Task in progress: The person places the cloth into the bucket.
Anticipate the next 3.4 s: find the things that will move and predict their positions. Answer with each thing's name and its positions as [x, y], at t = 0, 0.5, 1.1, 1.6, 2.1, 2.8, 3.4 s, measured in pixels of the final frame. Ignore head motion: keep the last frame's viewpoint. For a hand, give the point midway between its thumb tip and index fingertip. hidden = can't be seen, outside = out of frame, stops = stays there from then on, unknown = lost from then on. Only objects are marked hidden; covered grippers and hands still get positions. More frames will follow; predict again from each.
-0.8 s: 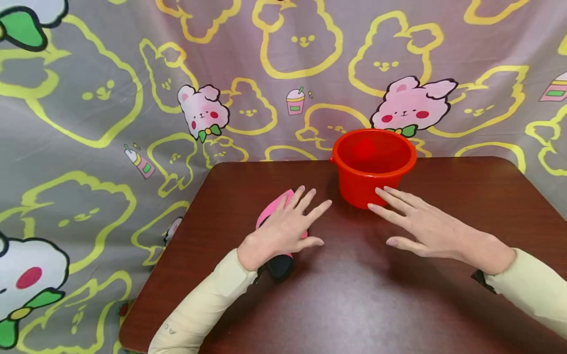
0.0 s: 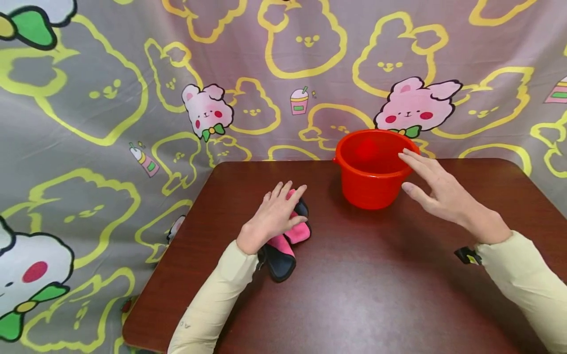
pink and dark gray cloth: [285, 234] [285, 234] [284, 239] [286, 237] [294, 223] [317, 194] [337, 161]
left hand: [305, 203] [299, 216] [292, 229] [293, 221] [304, 206] [326, 171] [347, 137]
right hand: [401, 174] [411, 157] [414, 153] stops

